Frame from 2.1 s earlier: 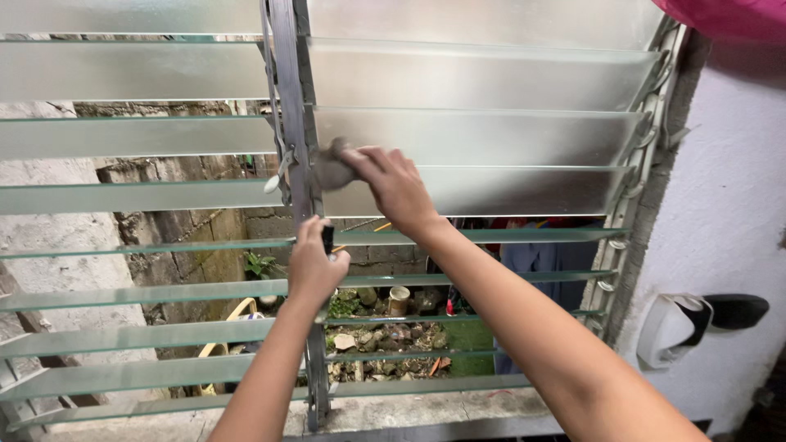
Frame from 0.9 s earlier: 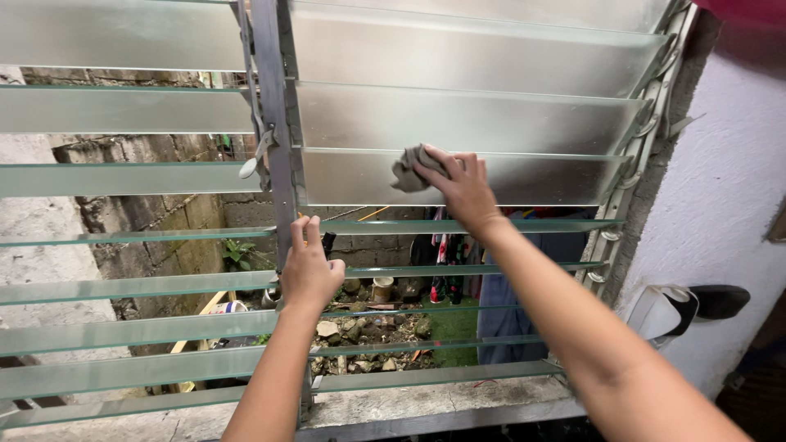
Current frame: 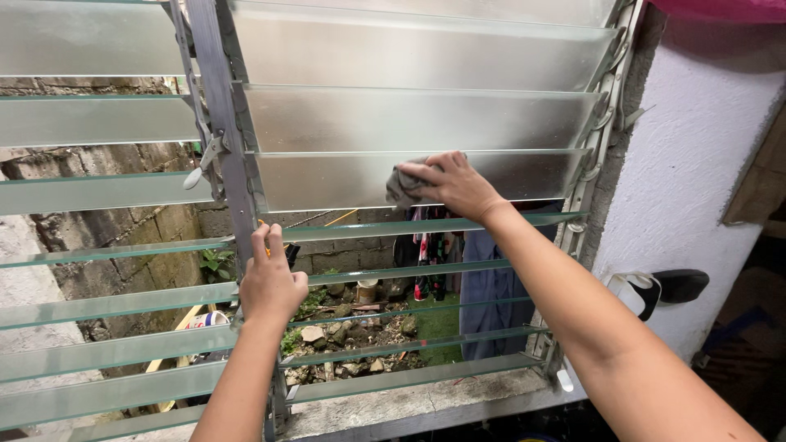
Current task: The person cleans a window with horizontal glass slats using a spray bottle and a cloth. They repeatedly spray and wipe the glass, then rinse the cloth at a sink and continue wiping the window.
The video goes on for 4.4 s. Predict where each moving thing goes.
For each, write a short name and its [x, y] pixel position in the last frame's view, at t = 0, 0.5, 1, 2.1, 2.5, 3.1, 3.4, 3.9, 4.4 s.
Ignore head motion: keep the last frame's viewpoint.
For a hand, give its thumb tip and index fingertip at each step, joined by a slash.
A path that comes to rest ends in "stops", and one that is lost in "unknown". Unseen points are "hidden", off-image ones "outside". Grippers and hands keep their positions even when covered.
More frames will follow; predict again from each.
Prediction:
gray cleaning cloth: [414, 182] [357, 172] [442, 179] [478, 156] [450, 189] [536, 157] [522, 163] [522, 190] [478, 211]
small clear spray bottle with black nozzle: [287, 270] [286, 270] [283, 266] [281, 267] [279, 266] [280, 270] [278, 269] [284, 268] [364, 264]
left hand: [295, 275]/[275, 229] [293, 275]/[272, 226] [291, 271]/[272, 231] [289, 271]/[270, 232] [289, 271]/[267, 232] [290, 271]/[269, 232] [287, 272]/[266, 231] [294, 272]/[271, 232] [381, 236]/[338, 193]
right hand: [427, 201]/[408, 194] [378, 189]/[349, 176] [463, 187]/[436, 181] [486, 168]/[478, 153] [466, 190]/[453, 185] [528, 166]/[552, 147] [506, 176]/[543, 158] [525, 180]/[521, 175] [486, 211]/[495, 182]

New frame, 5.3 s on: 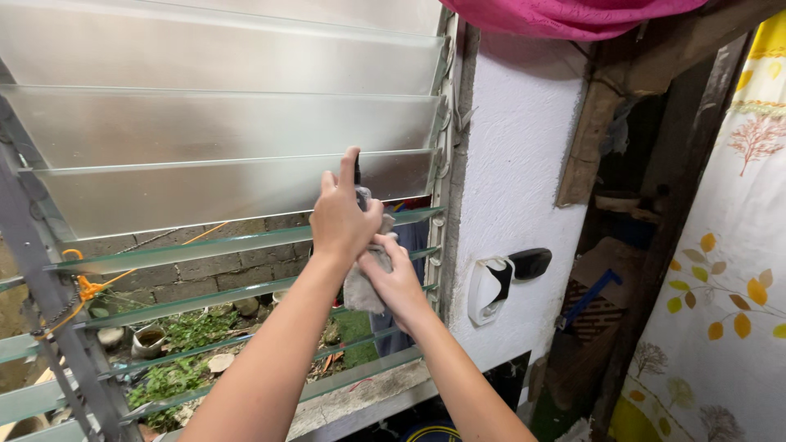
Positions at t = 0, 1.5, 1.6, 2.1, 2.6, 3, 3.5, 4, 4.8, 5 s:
gray cleaning cloth: [367, 255] [349, 169] [345, 173] [410, 178] [404, 175] [388, 198] [409, 150] [437, 169] [417, 158] [400, 172]
small clear spray bottle with black nozzle: [361, 203] [244, 206] [244, 207] [249, 212] [246, 215] [249, 217] [227, 249] stops
left hand: [373, 203]/[353, 144] [255, 207]/[236, 156] [254, 211]/[236, 161] [254, 217]/[246, 166] [249, 222]/[243, 171] [257, 225]/[247, 171] [239, 245]/[217, 193] [238, 252]/[218, 201] stops
right hand: [362, 255]/[365, 241] [333, 191]/[364, 163] [333, 192]/[358, 159] [401, 186]/[432, 180] [399, 177]/[425, 172] [395, 190]/[392, 192] [412, 161]/[419, 140] [435, 180]/[434, 171] [426, 163]/[417, 139] [403, 193]/[409, 166]

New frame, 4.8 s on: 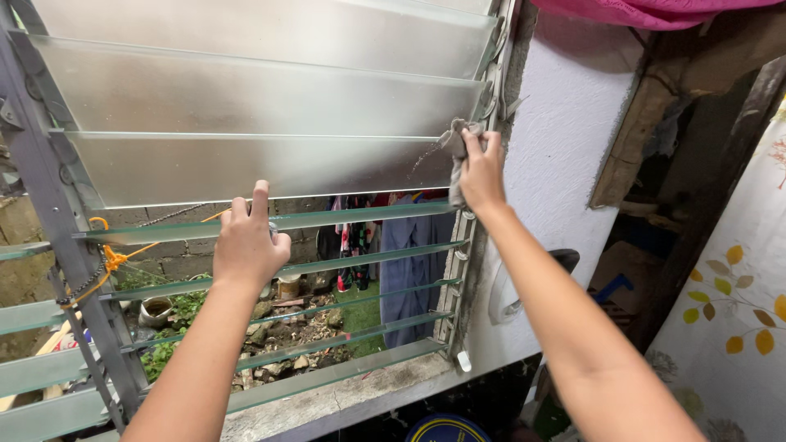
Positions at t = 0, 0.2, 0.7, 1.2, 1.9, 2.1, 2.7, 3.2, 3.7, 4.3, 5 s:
gray cleaning cloth: [459, 150] [438, 163] [439, 166] [363, 139] [453, 174] [439, 171] [409, 175] [451, 172] [299, 163] [86, 150] [216, 131]
small clear spray bottle with black nozzle: [270, 233] [272, 234] [272, 236] [274, 237] [274, 239] [275, 240] [275, 240] [273, 240] [232, 236] [95, 259] [169, 232]
left hand: [278, 238]/[261, 185] [281, 239]/[262, 185] [279, 240]/[262, 186] [280, 241]/[265, 188] [280, 245]/[267, 192] [280, 246]/[268, 192] [278, 248]/[270, 194] [281, 245]/[265, 193] [244, 238]/[220, 184] [119, 249]/[52, 193] [186, 229]/[147, 172]
right hand: [468, 156]/[462, 129] [440, 184]/[449, 157] [443, 183]/[440, 169] [354, 164]/[359, 132] [451, 177]/[457, 167] [430, 186]/[459, 169] [412, 183]/[421, 168] [455, 173]/[469, 164] [299, 181]/[310, 161] [100, 178]/[83, 147] [232, 154]/[224, 130]

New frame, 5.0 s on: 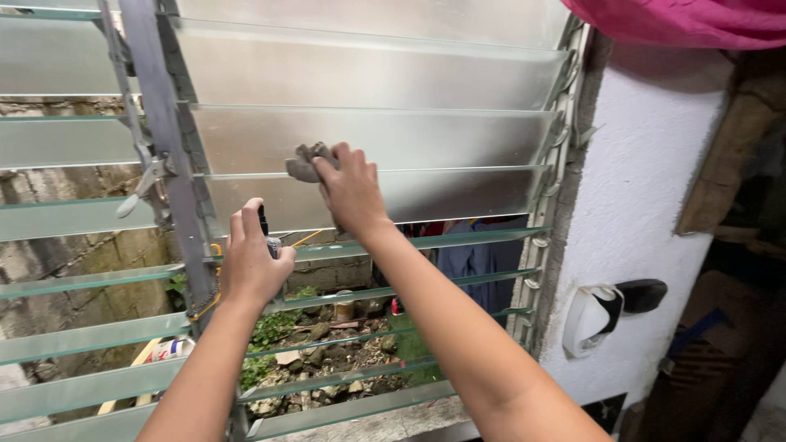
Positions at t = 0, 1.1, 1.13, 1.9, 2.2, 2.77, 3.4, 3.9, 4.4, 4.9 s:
gray cleaning cloth: [311, 165] [521, 172] [517, 170] [559, 150] [551, 180] [622, 208] [606, 197] [586, 228] [557, 195] [529, 207]
small clear spray bottle with black nozzle: [271, 252] [311, 225] [311, 225] [314, 227] [313, 224] [505, 235] [524, 228] [522, 214] [522, 218] hidden
left hand: [284, 250]/[258, 201] [323, 225]/[305, 174] [322, 226]/[306, 175] [321, 226]/[308, 175] [320, 227]/[307, 173] [517, 228]/[500, 180] [535, 223]/[522, 189] [530, 211]/[510, 178] [531, 215]/[514, 179] [476, 237]/[469, 194]
right hand: [322, 183]/[317, 163] [519, 181]/[528, 168] [518, 181]/[527, 166] [572, 166]/[565, 153] [559, 195]/[556, 187] [648, 197]/[662, 180] [627, 183]/[620, 164] [604, 205]/[597, 188] [559, 213]/[552, 180] [528, 217]/[534, 211]

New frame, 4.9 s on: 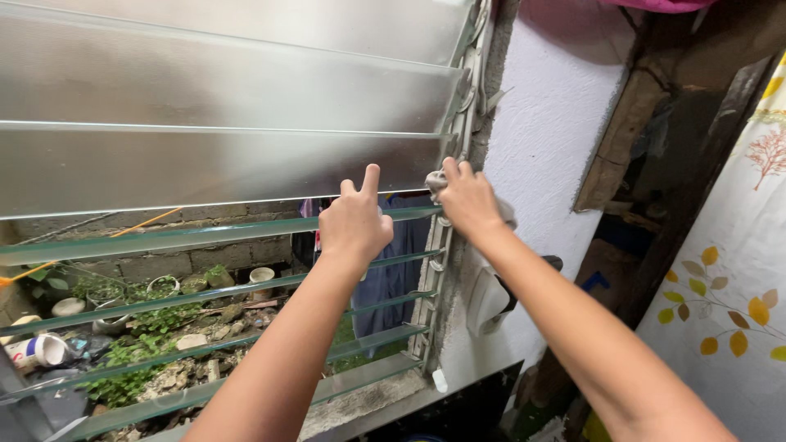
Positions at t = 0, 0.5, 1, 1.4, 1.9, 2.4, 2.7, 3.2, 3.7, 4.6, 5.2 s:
gray cleaning cloth: [442, 184] [445, 185] [447, 182] [465, 181] [522, 122] [503, 139] [516, 106] [514, 112] [428, 178] [373, 126] [214, 136]
small clear spray bottle with black nozzle: hidden hidden hidden hidden [367, 235] [367, 236] [367, 236] [367, 236] [316, 222] [204, 191] [128, 195]
left hand: [380, 220]/[371, 169] [373, 232]/[367, 180] [370, 236]/[367, 183] [372, 239]/[367, 185] [371, 241]/[367, 188] [373, 245]/[370, 192] [372, 246]/[369, 193] [369, 241]/[366, 187] [271, 177]/[265, 118] [216, 188]/[198, 128] [145, 174]/[95, 112]
right hand: [440, 195]/[447, 189] [447, 196]/[451, 190] [452, 195]/[457, 189] [462, 195]/[461, 192] [531, 85]/[559, 73] [494, 104]/[508, 106] [487, 102]/[511, 80] [486, 101]/[508, 92] [420, 187]/[425, 174] [368, 140]/[377, 118] [215, 142]/[202, 117]

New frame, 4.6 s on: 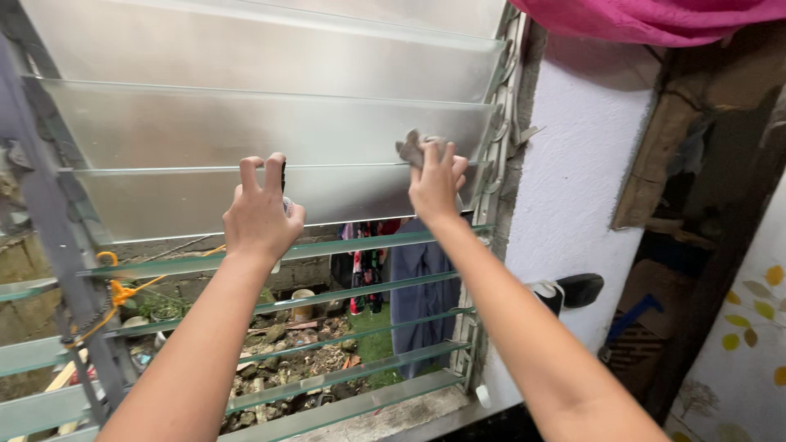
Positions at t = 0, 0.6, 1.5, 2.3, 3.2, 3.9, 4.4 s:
gray cleaning cloth: [418, 152] [294, 167] [319, 190] [359, 247] [367, 254] [295, 171] [135, 106]
small clear spray bottle with black nozzle: [284, 211] [231, 215] [77, 192] [322, 180] [347, 173] [136, 234] [138, 217]
left hand: [293, 209]/[281, 161] [243, 199]/[212, 153] [89, 164]/[15, 122] [327, 167]/[309, 132] [357, 169]/[332, 120] [156, 223]/[90, 167] [154, 207]/[87, 150]
right hand: [413, 165]/[421, 145] [294, 172]/[286, 153] [319, 185]/[323, 164] [364, 232]/[367, 221] [368, 232]/[372, 219] [300, 170]/[295, 147] [151, 119]/[117, 89]

